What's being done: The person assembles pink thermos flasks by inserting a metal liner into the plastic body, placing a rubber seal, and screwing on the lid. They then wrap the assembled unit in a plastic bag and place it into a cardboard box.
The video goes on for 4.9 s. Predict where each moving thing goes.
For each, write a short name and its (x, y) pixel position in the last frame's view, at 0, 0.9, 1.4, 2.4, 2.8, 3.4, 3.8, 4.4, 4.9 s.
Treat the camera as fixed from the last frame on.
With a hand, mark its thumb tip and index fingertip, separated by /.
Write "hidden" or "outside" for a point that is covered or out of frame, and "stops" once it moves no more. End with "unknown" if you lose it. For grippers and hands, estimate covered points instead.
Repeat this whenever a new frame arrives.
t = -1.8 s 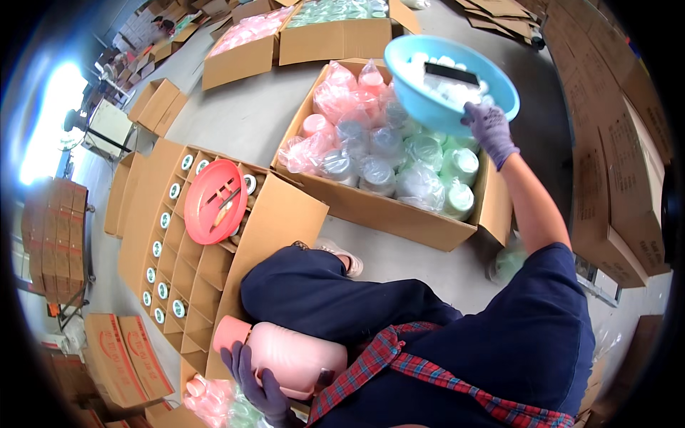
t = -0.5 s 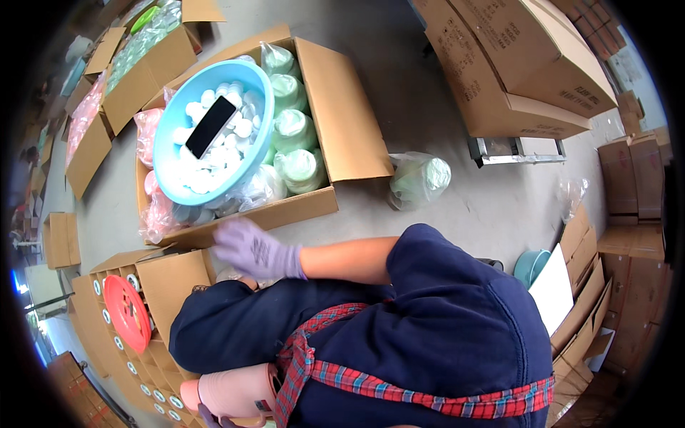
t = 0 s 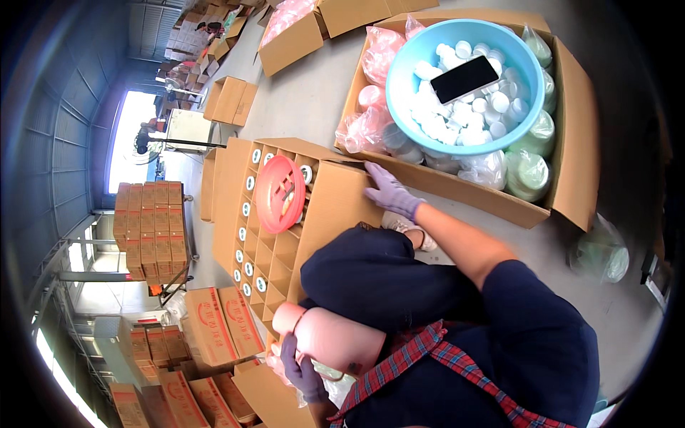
pink thermos flask: (330, 338) (347, 340) (320, 346) (338, 327) (340, 320) (333, 279) (336, 273) (334, 297) (358, 323)
left hand: (307, 360)/(291, 339) (331, 360)/(316, 353) (336, 354)/(310, 346) (396, 366)/(387, 374) (390, 365)/(391, 368) (481, 353)/(476, 358) (540, 349)/(559, 323) (537, 345)/(555, 329) (541, 353)/(537, 341)
right hand: (364, 191)/(367, 164) (395, 205)/(393, 180) (295, 336)/(289, 332) (279, 304)/(288, 302) (281, 301)/(290, 296) (273, 294)/(275, 289) (285, 286)/(282, 282) (294, 318)/(292, 314) (298, 339)/(303, 343)

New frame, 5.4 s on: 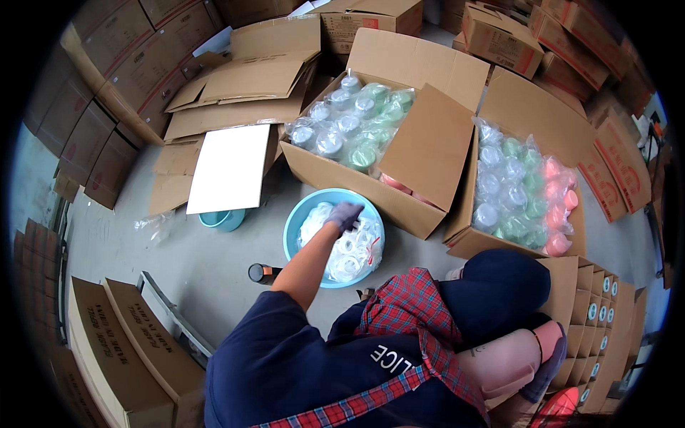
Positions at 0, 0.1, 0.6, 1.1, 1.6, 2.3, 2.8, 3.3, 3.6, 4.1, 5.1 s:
pink thermos flask: (506, 362) (509, 364) (526, 370) (537, 343) (535, 337) (535, 346) (520, 351) (484, 357) (477, 340) (477, 340) (495, 334)
clear plastic bag: hidden hidden hidden hidden hidden hidden (279, 168) (498, 183) (601, 286) (609, 317) (537, 348)
left hand: (362, 208)/(359, 216) (377, 177)/(361, 173) (479, 240)/(485, 217) (459, 250)/(458, 248) (289, 193)/(279, 182) (284, 173)/(279, 166) (296, 194)/(284, 183) (525, 263)/(543, 255) (588, 335)/(605, 338) (604, 303)/(613, 285) (486, 321)/(503, 319)
right hand: (561, 340)/(558, 328) (560, 348)/(559, 336) (565, 356)/(571, 345) (575, 311)/(579, 301) (568, 288)/(569, 284) (574, 293)/(575, 290) (562, 301)/(566, 282) (560, 321)/(559, 319) (592, 330)/(608, 320) unknown

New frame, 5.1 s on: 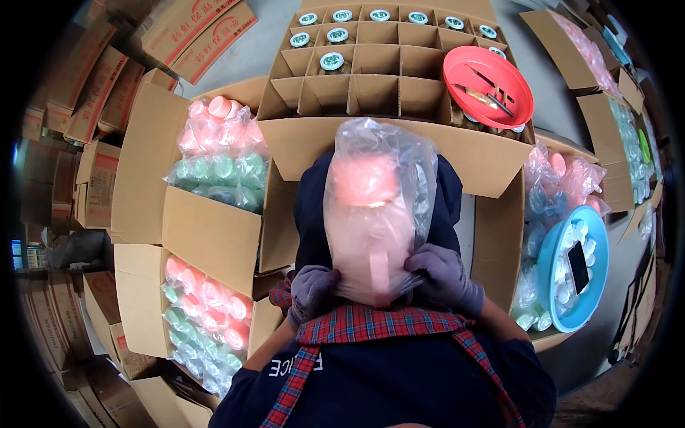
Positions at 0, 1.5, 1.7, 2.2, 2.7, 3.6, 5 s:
pink thermos flask: (371, 228) (176, 134) (234, 90) (283, 113) (281, 111) hidden hidden
clear plastic bag: (380, 203) (176, 132) (234, 92) (277, 113) (276, 110) hidden hidden
pink thermos body: (228, 110) (228, 110) (228, 110) (228, 110) (225, 111) (198, 66) (362, 209)
pink base cap with black center: hidden hidden hidden hidden hidden (236, 54) (362, 170)
left hand: (344, 288)/(338, 273) (180, 163)/(180, 163) (220, 112)/(216, 116) (277, 124)/(275, 121) (236, 108)/(234, 106) (164, 104)/(160, 94) (320, 191)/(324, 156)
right hand: (409, 277)/(407, 263) (381, 226)/(369, 216) (366, 211)/(357, 203) (369, 202)/(362, 197) (358, 195)/(350, 190) (340, 204)/(341, 158) (401, 181)/(403, 145)

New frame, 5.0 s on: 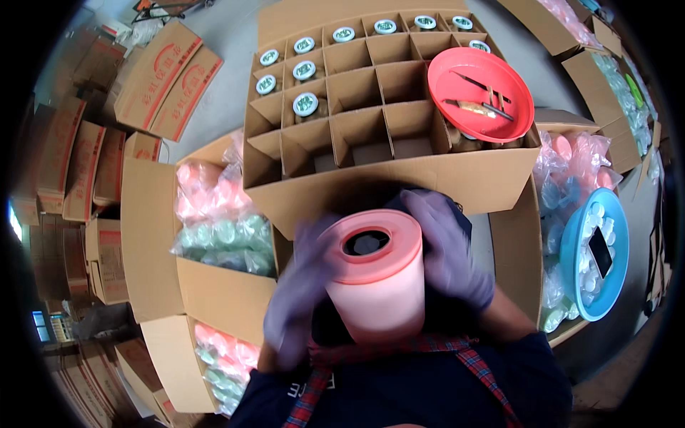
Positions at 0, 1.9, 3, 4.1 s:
pink thermos body: (377, 287) (320, 262) (296, 266) (305, 278)
pink base cap with black center: (369, 245) (274, 127) stops
pink cup lid: hidden (422, 294) (464, 102) (464, 102)
left hand: (330, 268)/(326, 223) (279, 324)/(270, 283) (229, 271)/(226, 254) (248, 255)/(255, 248)
right hand: (413, 245)/(408, 199) (426, 314)/(434, 253) (470, 78)/(469, 76) (443, 234)/(437, 198)

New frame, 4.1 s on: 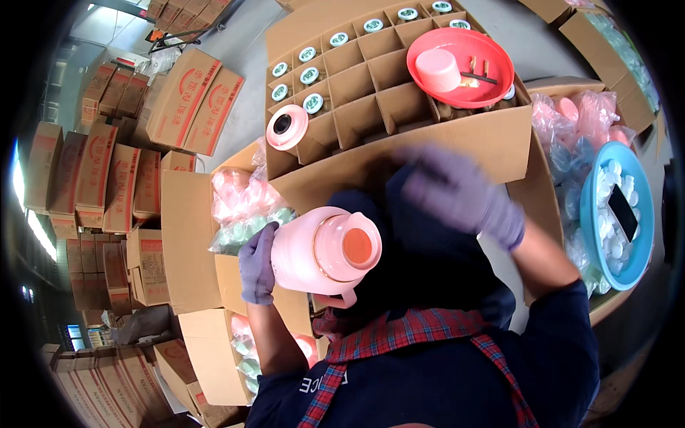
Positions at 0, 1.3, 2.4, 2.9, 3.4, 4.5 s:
pink thermos body: (323, 253) (351, 298) (350, 289) (337, 299) (321, 313) (315, 246)
curved metal tweezers: hidden (406, 297) hidden (384, 241) (369, 268) (376, 276)
left hand: (269, 229)/(277, 226) (332, 308)/(334, 259) (326, 287)/(338, 258) (305, 282)/(340, 264) (305, 296)/(351, 286) (240, 279)/(268, 257)
right hand: (420, 180)/(411, 151) (422, 294)/(438, 290) (404, 269)/(401, 249) (389, 272)/(381, 252) (356, 293)/(340, 280) (373, 284)/(349, 254)

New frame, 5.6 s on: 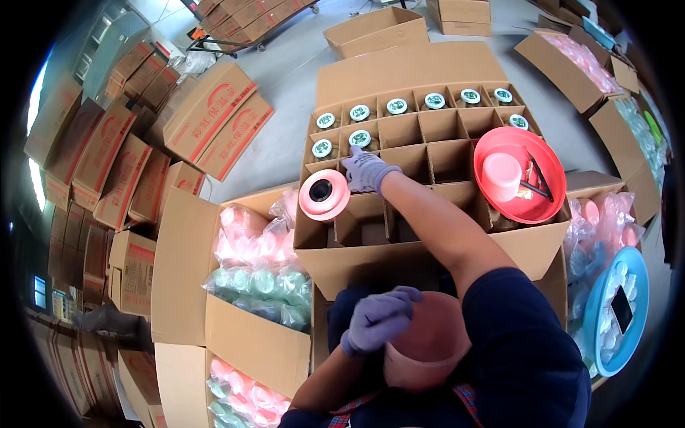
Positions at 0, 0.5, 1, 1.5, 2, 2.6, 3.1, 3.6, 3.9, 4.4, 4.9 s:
pink thermos body: (426, 342) (416, 361) (416, 361) (443, 386) (492, 395) outside (323, 335) (347, 247) (393, 207) (388, 247) (388, 247)
shiny silver flask liner: (361, 143) (342, 164) (431, 236) (497, 372) (481, 403) (483, 405) (508, 347) (514, 338) (522, 336) (525, 325) (501, 328)
white rubber seal ring: (360, 138) (338, 154) (356, 222) hidden hidden hidden (453, 349) (453, 349) (453, 349) (453, 349) (438, 288)
left hand: (403, 328)/(401, 332) (356, 251)/(292, 210) (376, 283)/(350, 220) (398, 411)/(383, 352) outside/(470, 407) outside/(472, 424) (237, 368)/(208, 345) (259, 279)/(268, 250) (351, 208)/(329, 189) (423, 326)/(427, 307) (422, 287)/(416, 280)
right hand: (351, 179)/(353, 168) (343, 169)/(334, 137) (485, 256)/(477, 201) (502, 380)/(497, 317) (520, 365)/(521, 331) (509, 346)/(508, 320) (538, 333)/(509, 314) (529, 324)/(511, 309) (533, 323)/(514, 308) (534, 320)/(513, 306) (526, 338)/(518, 311)

